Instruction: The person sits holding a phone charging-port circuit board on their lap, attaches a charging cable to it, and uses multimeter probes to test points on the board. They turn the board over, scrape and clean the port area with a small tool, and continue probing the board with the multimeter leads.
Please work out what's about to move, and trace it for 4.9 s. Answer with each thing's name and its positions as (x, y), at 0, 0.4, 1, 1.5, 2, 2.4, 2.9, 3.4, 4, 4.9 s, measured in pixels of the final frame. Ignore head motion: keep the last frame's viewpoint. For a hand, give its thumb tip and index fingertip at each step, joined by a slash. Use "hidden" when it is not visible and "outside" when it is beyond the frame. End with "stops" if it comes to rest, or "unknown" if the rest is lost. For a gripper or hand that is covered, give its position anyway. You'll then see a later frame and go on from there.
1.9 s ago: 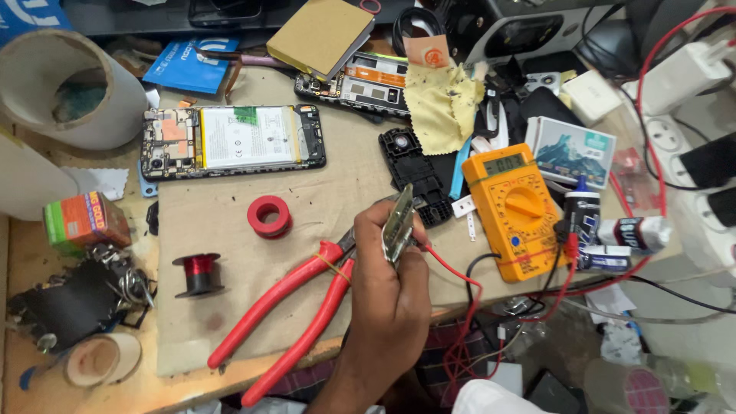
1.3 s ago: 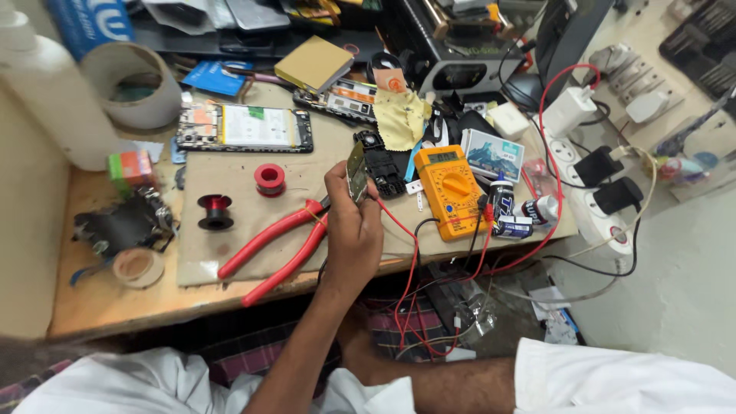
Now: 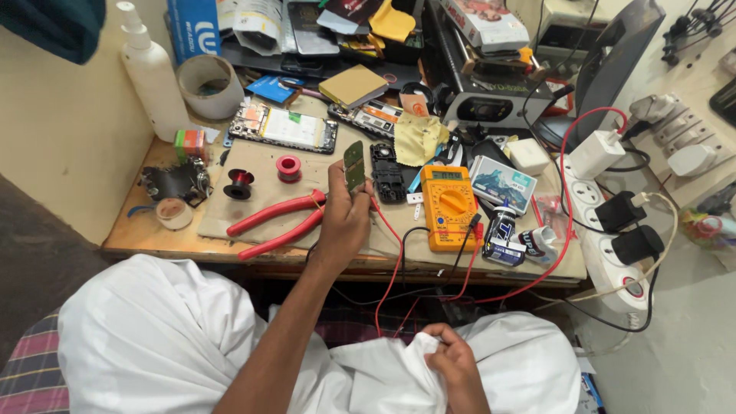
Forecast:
green circuit board: (354, 167) (357, 169) (354, 167) (351, 164) (349, 165) (353, 161) (351, 163) (357, 170) (353, 170) (323, 164)
red multimeter probe lead: (390, 228) (391, 229) (389, 231) (391, 232) (371, 242) (375, 237) (374, 237) (378, 236) (376, 239) (350, 240)
black multimeter probe lead: (404, 244) (405, 247) (403, 249) (406, 250) (407, 251) (409, 249) (408, 250) (408, 247) (407, 245) (386, 260)
left hand: (365, 191)/(362, 166) (365, 195)/(365, 165) (365, 196)/(364, 165) (364, 192)/(360, 167) (365, 192)/(359, 165) (367, 191)/(362, 163) (368, 192)/(362, 165) (371, 200)/(366, 172) (368, 200)/(362, 170) (339, 193)/(335, 160)
right hand: (419, 355)/(416, 335) (369, 386)/(382, 392) (394, 373)/(400, 368) (381, 371)/(387, 372) (373, 374)/(354, 355) (392, 362)/(389, 350) (440, 342)/(434, 332) (426, 340)/(423, 332) (412, 346)/(411, 339) (433, 353)/(430, 340)

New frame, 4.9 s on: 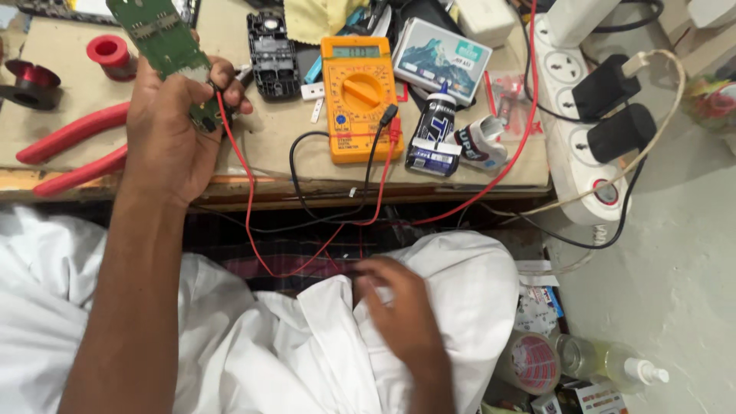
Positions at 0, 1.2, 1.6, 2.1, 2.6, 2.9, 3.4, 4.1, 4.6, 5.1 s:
green circuit board: (167, 44) (140, 85) (142, 57) (141, 49) (157, 68) (166, 65) (178, 89) (175, 57) (203, 65) (218, 62)
white charging cable: (627, 170) (627, 170) (627, 170) (480, 276) (565, 354) (539, 323) (726, 389) (626, 265) (566, 191) (570, 212)
red multimeter probe lead: (239, 155) (187, 139) (193, 142) (199, 143) (202, 143) (219, 154) (214, 148) (237, 174) (260, 161) (266, 152)
black multimeter probe lead: (294, 178) (219, 118) (231, 138) (244, 147) (245, 148) (261, 165) (264, 165) (291, 177) (315, 178) (313, 170)
left hand: (204, 89)/(192, 38) (145, 46)/(159, 53) (157, 77)/(160, 55) (167, 95)/(164, 61) (167, 93)/(165, 61) (183, 105)/(178, 70) (188, 96)/(187, 92) (200, 101)/(199, 73) (233, 101)/(228, 60) (245, 98)/(239, 59)
right hand: (365, 281)/(363, 266) (412, 346)/(418, 344) (407, 263)/(421, 266) (416, 275)/(427, 272) (520, 328)/(547, 331) (573, 306)/(589, 311) outside (441, 325)/(442, 317) (467, 314)/(472, 296) (548, 317)/(553, 304)

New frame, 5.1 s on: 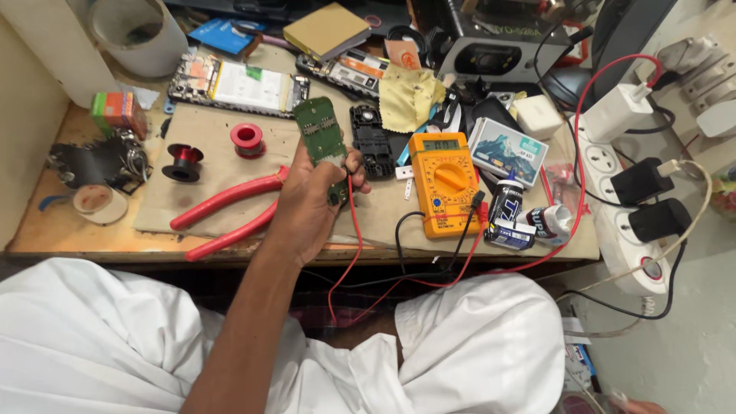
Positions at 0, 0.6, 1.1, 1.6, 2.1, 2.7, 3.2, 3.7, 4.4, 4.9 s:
green circuit board: (323, 143) (322, 162) (318, 207) (318, 208) (320, 204) (319, 202) (319, 203) (321, 202) (320, 201) (327, 202)
white charging cable: (609, 279) (360, 328) (394, 335) (348, 283) (350, 268) (348, 262) (332, 254) (339, 263) (345, 264) (347, 265)
red multimeter probe lead: (355, 221) (357, 226) (363, 268) (364, 265) (363, 261) (361, 259) (359, 260) (361, 260) stops
left hand: (343, 173)/(341, 140) (343, 187)/(347, 172) (345, 230)/(344, 215) (344, 231)/(342, 213) (346, 229)/(342, 209) (346, 228)/(341, 203) (343, 229)/(339, 200) (346, 227)/(344, 201) (345, 228)/(344, 204) (352, 233)/(352, 196)
right hand: (585, 380)/(587, 367) (373, 275)/(371, 258) (396, 287)/(410, 275) (401, 282)/(397, 283) (400, 280)/(397, 280) (399, 279)/(397, 280) (394, 283)/(392, 286) (397, 283)/(395, 288) stops

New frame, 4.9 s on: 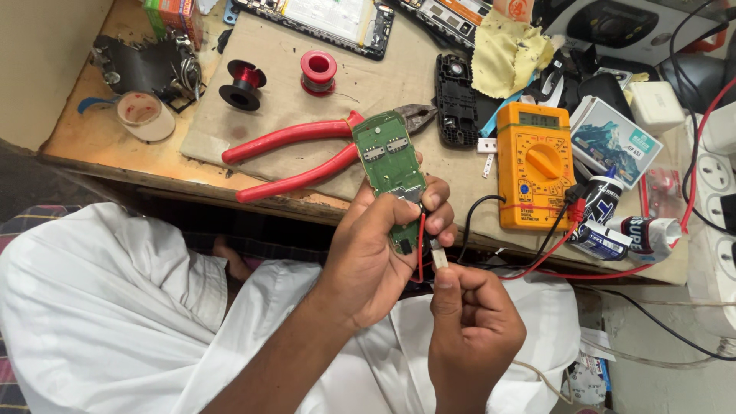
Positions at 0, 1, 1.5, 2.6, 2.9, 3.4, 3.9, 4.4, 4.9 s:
white charging cable: (440, 261) (438, 270) (436, 266) (436, 284) (433, 280) (428, 275) (424, 271) stops
red multimeter probe lead: (421, 247) (423, 253) (419, 250) (412, 246) (408, 242) (402, 238) stops
left hand: (414, 209)/(420, 165) (419, 219)/(431, 171) (415, 216)/(428, 168) (408, 211)/(419, 169) (403, 207)/(414, 166) stops
right hand: (446, 274)/(443, 278) (445, 281)/(438, 289) (446, 278)/(436, 287) (469, 263)/(462, 248) (477, 262)/(470, 255) (474, 270)/(454, 276) (462, 267)/(443, 277) (457, 265)/(440, 277) (452, 265)/(437, 276)

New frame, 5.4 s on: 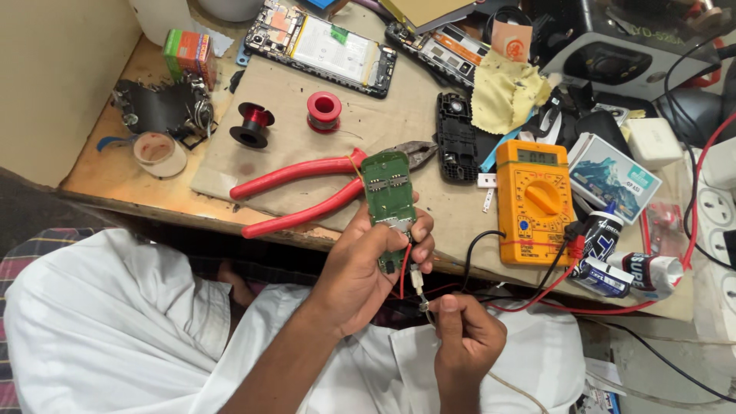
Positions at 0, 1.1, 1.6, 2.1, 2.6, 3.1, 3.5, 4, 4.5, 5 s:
green circuit board: (389, 199) (399, 207) (405, 214) (408, 218) (412, 224) (417, 229) (419, 230) (421, 235) (423, 250) (398, 180)
white charging cable: (423, 305) (508, 385) (513, 387) (516, 388) (520, 391) (522, 390) (520, 389) (518, 389) (533, 399) (417, 288)
red multimeter probe lead: (404, 270) (415, 265) (426, 269) (430, 267) (431, 271) (451, 302) (452, 301) (455, 302) (459, 300) (441, 241)
black multimeter probe lead: (469, 253) (468, 249) (470, 249) (469, 249) (468, 251) (469, 250) (469, 249) (470, 248) (470, 247) (377, 263)
left hand: (403, 238)/(415, 201) (413, 250)/(421, 218) (414, 253)/(426, 217) (414, 256)/(427, 209) (415, 258)/(428, 218) (419, 257)/(432, 226) (418, 258)/(433, 223) (421, 260)/(440, 228) (422, 267)/(443, 247) (399, 209)/(414, 179)
right hand: (450, 298)/(436, 308) (408, 269)/(423, 265) (429, 268)/(440, 267) (425, 274)/(439, 260) (429, 278)/(440, 266) (434, 274)/(446, 262) (434, 270)/(447, 260) (434, 272)/(440, 259) (431, 277)/(438, 274) (408, 225)/(417, 229)

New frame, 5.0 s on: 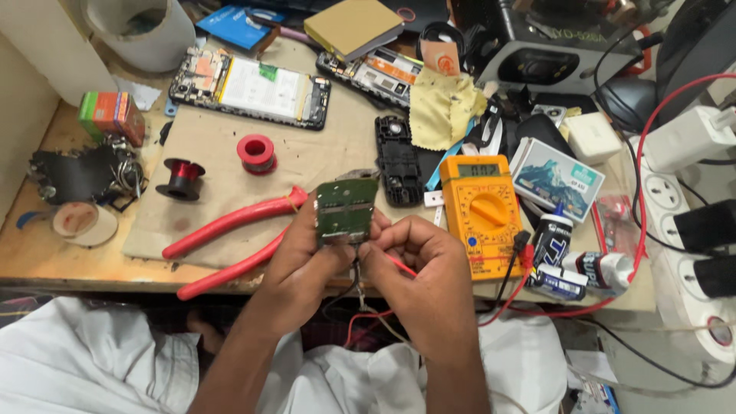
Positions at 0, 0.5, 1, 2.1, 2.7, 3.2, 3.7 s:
green circuit board: (346, 210) (336, 229) (356, 216) (347, 207) (341, 210) stops
white charging cable: (379, 319) (361, 290) (379, 305) (387, 318) stops
left hand: (351, 240)/(363, 207) (347, 260)/(359, 228) (353, 255)/(365, 206) (353, 249)/(380, 217) (352, 244)/(375, 222) (350, 242)/(375, 221) (348, 248)/(370, 219)
right hand: (365, 254)/(375, 256) (358, 261)/(373, 263) (370, 253)/(387, 250) (373, 248)/(392, 254) (368, 251)/(389, 260) stops

